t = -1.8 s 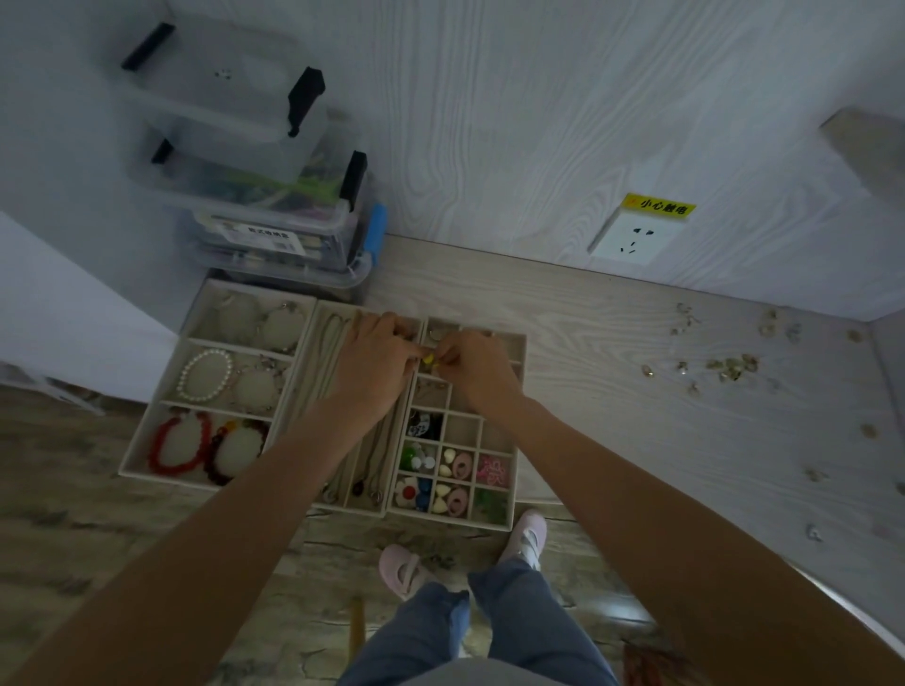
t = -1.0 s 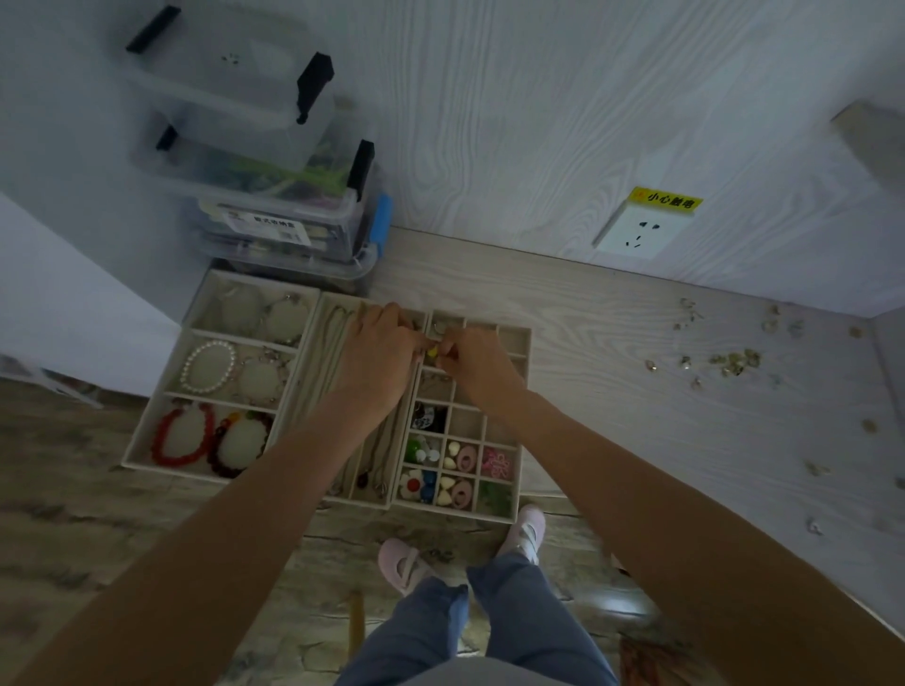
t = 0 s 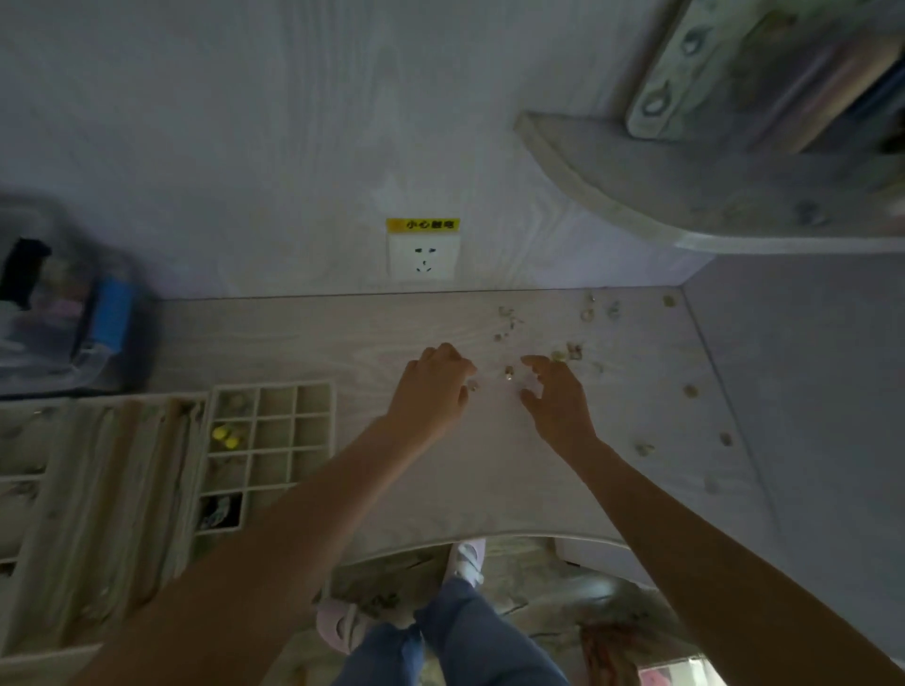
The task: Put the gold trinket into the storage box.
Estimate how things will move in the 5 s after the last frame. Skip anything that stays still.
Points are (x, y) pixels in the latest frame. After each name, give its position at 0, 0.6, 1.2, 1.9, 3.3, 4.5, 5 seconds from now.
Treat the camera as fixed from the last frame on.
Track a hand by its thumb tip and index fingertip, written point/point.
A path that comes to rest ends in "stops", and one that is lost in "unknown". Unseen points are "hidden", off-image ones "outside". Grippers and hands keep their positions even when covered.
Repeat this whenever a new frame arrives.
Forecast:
small gold stud trinket: (509, 372) (518, 368) (479, 346) (262, 412) (244, 500) (243, 506) hidden
left hand: (462, 377)/(474, 354) (507, 360)/(510, 356) (474, 343)/(473, 341) (256, 414)/(252, 415) (251, 484)/(243, 501) (240, 502)/(244, 493) (202, 518)/(244, 478)
right hand: (523, 389)/(523, 360) (520, 360)/(516, 367) (475, 352)/(480, 348) (277, 409)/(270, 408) (252, 489)/(255, 479) (261, 498)/(265, 487) (264, 500)/(267, 490)

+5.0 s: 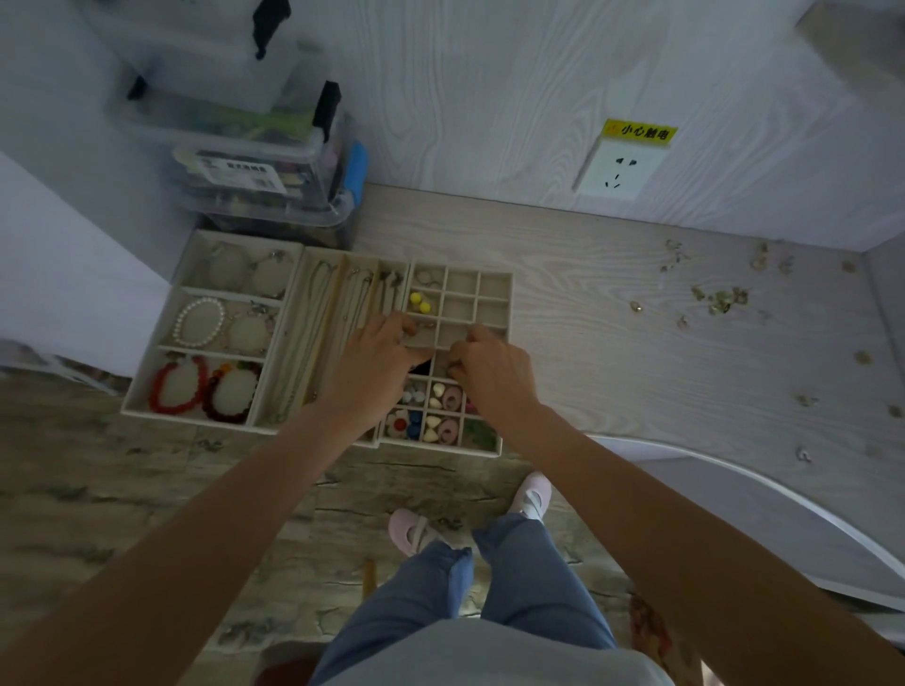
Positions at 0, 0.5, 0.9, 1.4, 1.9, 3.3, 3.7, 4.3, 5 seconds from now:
small gold earring: hidden hidden hidden hidden hidden (712, 286) (732, 266) (669, 238) (479, 289)
dark ring-shaped trinket: hidden hidden hidden hidden hidden (725, 306) (733, 304) (674, 261) hidden
left hand: (405, 360)/(439, 336) (400, 360)/(438, 331) (399, 362)/(437, 332) (409, 364)/(438, 335) (506, 310)/(521, 287) (699, 284)/(698, 288) (715, 259)/(717, 270) (647, 235)/(652, 245) (472, 282)/(470, 294)
right hand: (453, 358)/(449, 354) (446, 359)/(440, 359) (446, 359)/(440, 359) (446, 357)/(449, 355) (563, 313)/(557, 320) (737, 299)/(725, 299) (734, 300)/(731, 303) (661, 236)/(663, 245) (481, 290)/(481, 301)

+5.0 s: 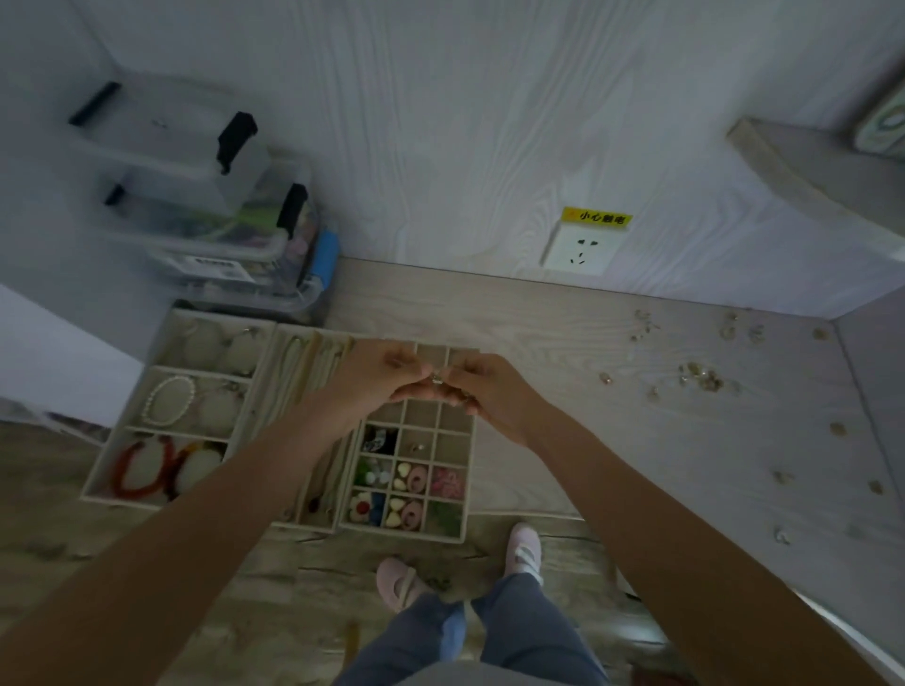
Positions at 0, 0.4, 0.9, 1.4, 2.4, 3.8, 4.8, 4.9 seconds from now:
small gold earring: (436, 378) (420, 399) (415, 403) (420, 409) (415, 402) (413, 419) stops
dark ring-shaped trinket: hidden hidden hidden hidden hidden (445, 426) (460, 407) (459, 409)
left hand: (431, 368)/(430, 379) (417, 403)/(421, 407) (414, 405)/(410, 412) (415, 403)/(404, 423) (386, 398)/(416, 381) (387, 400)/(398, 390) (411, 426)/(408, 384) (413, 438)/(410, 380)
right hand: (442, 375)/(441, 386) (427, 403)/(423, 401) (419, 408)/(418, 406) (426, 411)/(420, 406) (425, 407)/(423, 406) (437, 424)/(443, 426) (466, 408)/(449, 403) (466, 409)/(451, 408)

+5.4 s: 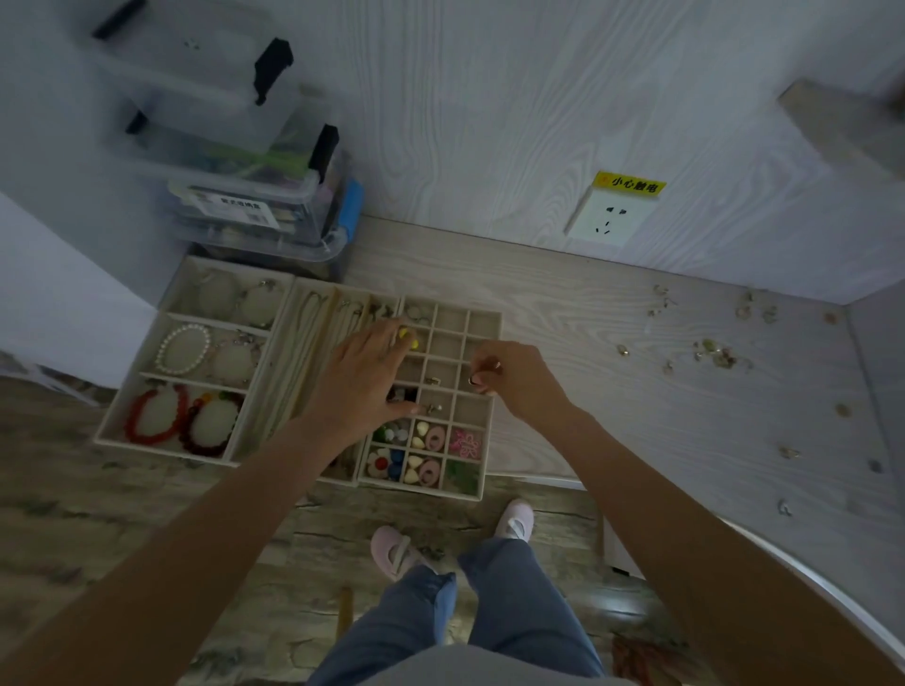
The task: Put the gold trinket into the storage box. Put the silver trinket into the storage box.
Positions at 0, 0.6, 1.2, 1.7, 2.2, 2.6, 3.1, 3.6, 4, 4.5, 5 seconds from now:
left hand: (421, 405)/(413, 327) (385, 370)/(397, 322) (383, 371)/(397, 318) (383, 369)/(398, 319) (381, 372)/(398, 319) (381, 371)/(398, 319) (377, 371)/(398, 320) (380, 371)/(400, 319) (385, 377)/(400, 321) (509, 350)/(516, 338) (616, 364)/(639, 323)
right hand: (483, 374)/(478, 376) (468, 378)/(462, 378) (472, 373)/(462, 374) (478, 364)/(473, 367) (477, 370)/(470, 372) (481, 370)/(467, 370) (480, 372)/(469, 373) (481, 375)/(465, 376) (476, 371)/(463, 372) (575, 362)/(572, 360) (684, 376)/(674, 356)

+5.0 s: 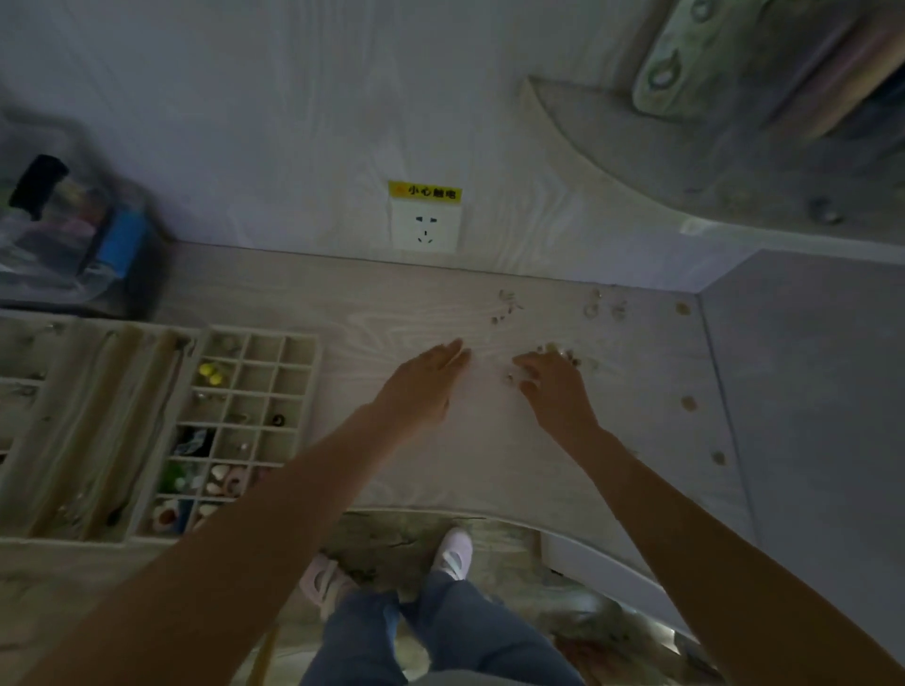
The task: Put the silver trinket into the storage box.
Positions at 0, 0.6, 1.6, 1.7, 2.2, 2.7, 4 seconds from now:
small silver trinket: hidden hidden (311, 404) (277, 409) (201, 408) (234, 406) (244, 408)
left hand: (444, 380)/(467, 334) (450, 365)/(458, 358) (313, 403)/(296, 397) (280, 409)/(258, 398) (194, 409)/(198, 403) (228, 406)/(231, 408) (243, 404)/(213, 424)
right hand: (523, 384)/(517, 363) (514, 378)/(511, 378) (311, 391)/(314, 404) (271, 401)/(275, 419) (208, 408)/(214, 418) (243, 404)/(249, 421) (266, 409)/(267, 420)

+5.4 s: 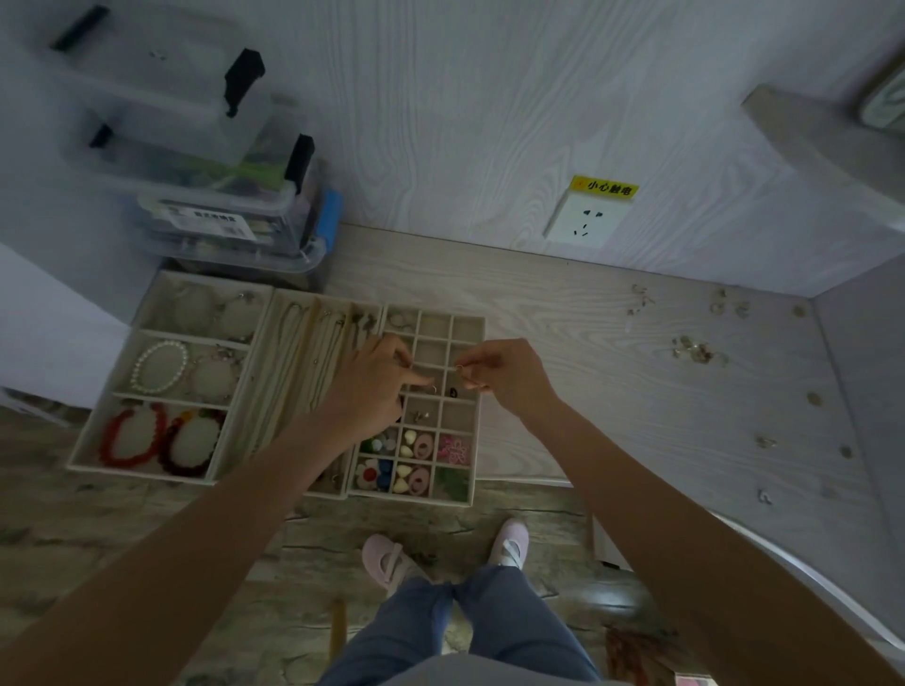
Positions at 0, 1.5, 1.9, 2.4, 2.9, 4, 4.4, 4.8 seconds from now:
small silver trinket: (461, 375) (426, 381) (427, 379) (427, 381) (416, 380) hidden hidden hidden
left hand: (395, 390)/(438, 365) (384, 387)/(418, 353) (388, 389)/(423, 352) (401, 384)/(428, 362) (399, 379)/(427, 360) (404, 387)/(443, 368) (410, 385)/(449, 365) (484, 337)/(514, 314)
right hand: (471, 374)/(458, 368) (436, 377)/(436, 370) (458, 362)/(452, 353) (438, 382)/(441, 383) (441, 370)/(433, 371) (466, 358)/(445, 346) (464, 365)/(446, 344) (566, 357)/(548, 343)

